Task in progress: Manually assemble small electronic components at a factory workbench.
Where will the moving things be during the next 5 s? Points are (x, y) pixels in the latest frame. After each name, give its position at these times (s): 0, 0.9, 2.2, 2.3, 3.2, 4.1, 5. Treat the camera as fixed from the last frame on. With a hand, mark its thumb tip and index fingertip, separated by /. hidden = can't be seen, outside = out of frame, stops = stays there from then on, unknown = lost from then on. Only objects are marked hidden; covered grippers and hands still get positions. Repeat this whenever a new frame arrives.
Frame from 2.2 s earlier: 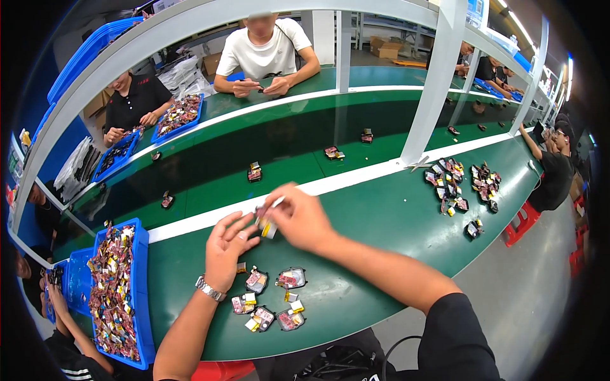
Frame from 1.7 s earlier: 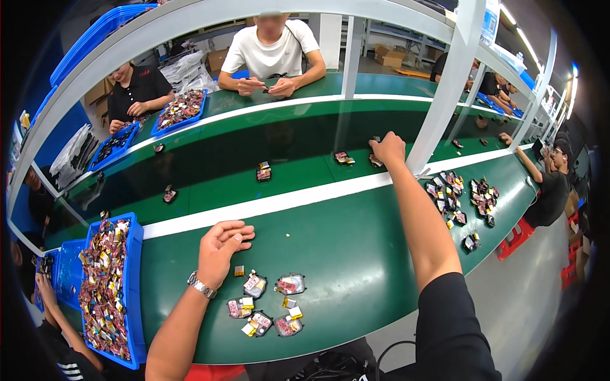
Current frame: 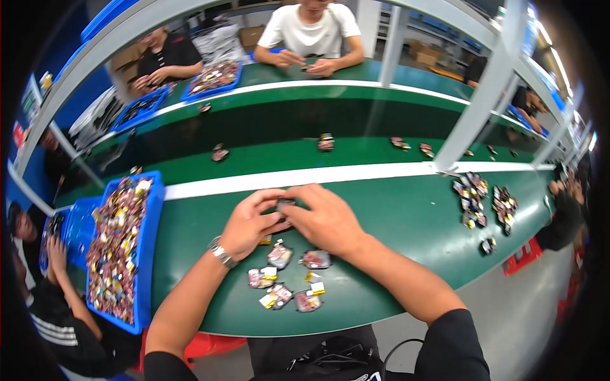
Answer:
black casing with circuit board and battery: (284, 207) (274, 210) (279, 207) (280, 208) (280, 207) (320, 153) (363, 142)
black casing with circuit board and battery: (326, 143) (326, 143) (326, 143) (326, 143) (326, 143) (326, 143) (374, 133)
left hand: (279, 216)/(283, 193) (277, 219)/(282, 194) (270, 211)/(277, 199) (270, 211)/(276, 199) (269, 209)/(273, 196) (257, 197)/(256, 175) (261, 202)/(266, 190)
right hand: (294, 219)/(290, 210) (291, 218)/(289, 215) (284, 221)/(277, 212) (283, 221)/(276, 212) (287, 215)/(282, 209) (304, 161)/(305, 150) (364, 139)/(374, 124)

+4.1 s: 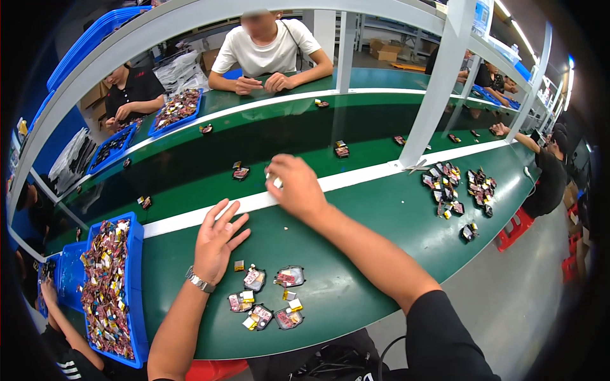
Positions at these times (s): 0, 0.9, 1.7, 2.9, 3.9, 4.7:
black casing with circuit board and battery: (274, 178) (366, 149) stops
black casing with circuit board and battery: (341, 150) (337, 144) (252, 239) (254, 238) (258, 241) (244, 239)
left hand: (231, 223)/(228, 201) (236, 227)/(241, 215) (247, 230)/(256, 220) (250, 236)/(254, 222) (247, 236)/(247, 224) (245, 233)/(249, 222)
right hand: (273, 181)/(272, 170) (330, 151)/(339, 134) (267, 247)/(257, 236) (263, 247)/(261, 240) (257, 243)/(253, 234) (265, 241)/(257, 231)

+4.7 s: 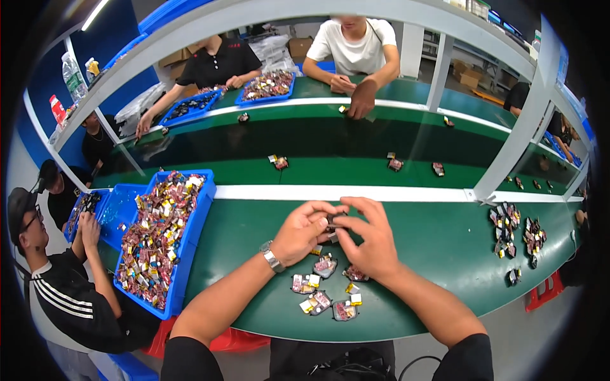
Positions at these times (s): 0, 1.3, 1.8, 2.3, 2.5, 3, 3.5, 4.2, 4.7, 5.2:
black casing with circuit board and battery: (333, 224) (461, 228) (427, 222) (353, 215) (351, 180) (442, 166) stops
black casing with circuit board and battery: (396, 164) (396, 164) (396, 164) (396, 164) (396, 164) (427, 159) (388, 186) (335, 226) (338, 224) (341, 225)
left hand: (326, 219)/(332, 210) (321, 219)/(322, 207) (322, 220)/(326, 209) (321, 215)/(327, 202) (313, 200)/(313, 177) (320, 206)/(326, 191) (318, 200)/(330, 202) (330, 219)/(341, 212) (334, 231)/(343, 211) (332, 226)/(340, 214)
right hand: (344, 231)/(340, 221) (334, 226)/(332, 218) (336, 230)/(336, 223) (330, 227)/(333, 216) (339, 187)/(340, 176) (421, 161)/(441, 158) (382, 199)/(387, 174) (344, 239)/(342, 226) (344, 232)/(342, 228) (343, 233)/(342, 228)

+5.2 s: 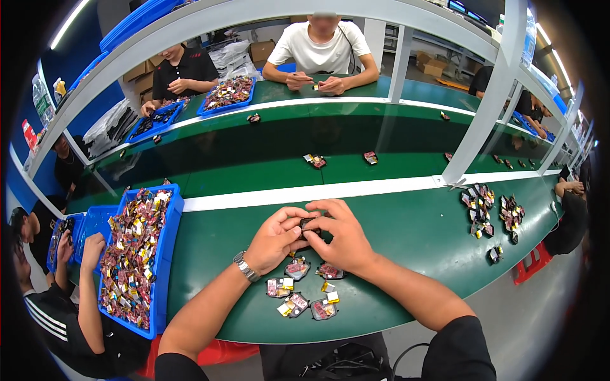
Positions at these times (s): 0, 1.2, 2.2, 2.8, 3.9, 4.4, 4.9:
black casing with circuit board and battery: (308, 226) (312, 221) (300, 223) (298, 220) (379, 165) stops
black casing with circuit board and battery: (317, 162) (317, 162) (317, 162) (317, 162) (343, 171) (303, 224) (304, 224)
left hand: (300, 228)/(307, 215) (296, 226)/(298, 213) (297, 223)/(300, 212) (291, 220)/(293, 209) (282, 208)/(290, 204) (298, 223)/(306, 210) (301, 227)/(305, 213)
right hand: (312, 234)/(310, 229) (309, 234)/(304, 226) (313, 227)/(307, 220) (301, 232)/(302, 217) (347, 181)/(349, 156) (315, 237)/(308, 219) (319, 230)/(315, 222)

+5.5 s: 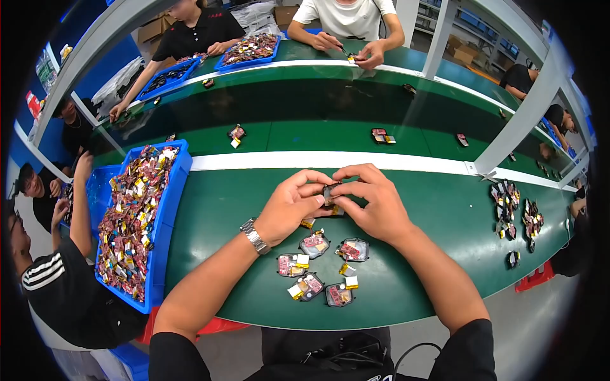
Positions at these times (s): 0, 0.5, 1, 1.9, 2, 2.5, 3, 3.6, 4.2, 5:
black casing with circuit board and battery: (331, 194) (332, 195) (338, 197) (337, 195) (337, 195) (336, 193) (326, 195) (329, 193) (326, 180) (387, 131)
black casing with circuit board and battery: (236, 133) (236, 133) (236, 133) (236, 133) (236, 133) (236, 133) (236, 133) (236, 133) (236, 133) (317, 130)
left hand: (323, 199)/(329, 182) (325, 205)/(331, 184) (319, 196)/(327, 186) (313, 193)/(319, 184) (312, 193)/(318, 183) (315, 194)/(320, 183) (320, 190)/(326, 181) (317, 192)/(323, 182) (313, 186)/(316, 170) (294, 167)/(297, 158)
right hand: (342, 201)/(338, 195) (339, 204)/(338, 200) (337, 207)/(333, 202) (331, 208)/(326, 196) (332, 210)/(328, 199) (333, 207)/(325, 196) (332, 201)/(331, 192) (334, 200)/(332, 192) (320, 199)/(324, 179) (312, 137)/(328, 115)

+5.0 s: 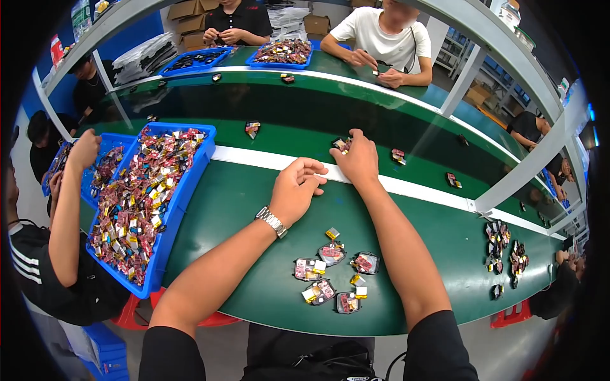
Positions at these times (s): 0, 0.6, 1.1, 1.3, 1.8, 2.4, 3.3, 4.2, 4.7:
black casing with circuit board and battery: (342, 146) (350, 213) (357, 209) (356, 207) (362, 207) (366, 207) (367, 206) (364, 203) (350, 202)
left hand: (317, 177)/(321, 169) (336, 201)/(346, 195) (338, 206)/(347, 196) (338, 204)/(349, 191) (339, 213)/(349, 195) (338, 208)/(346, 196) (337, 205)/(344, 195) (337, 205)/(343, 194) (342, 201)/(350, 191)
right hand: (334, 151)/(352, 134) (356, 221)/(359, 187) (354, 220)/(356, 215) (355, 217)/(356, 211) (353, 217)/(353, 212) (349, 219)/(349, 214) (346, 216)/(344, 207) (346, 216)/(344, 206) (350, 216)/(347, 202)

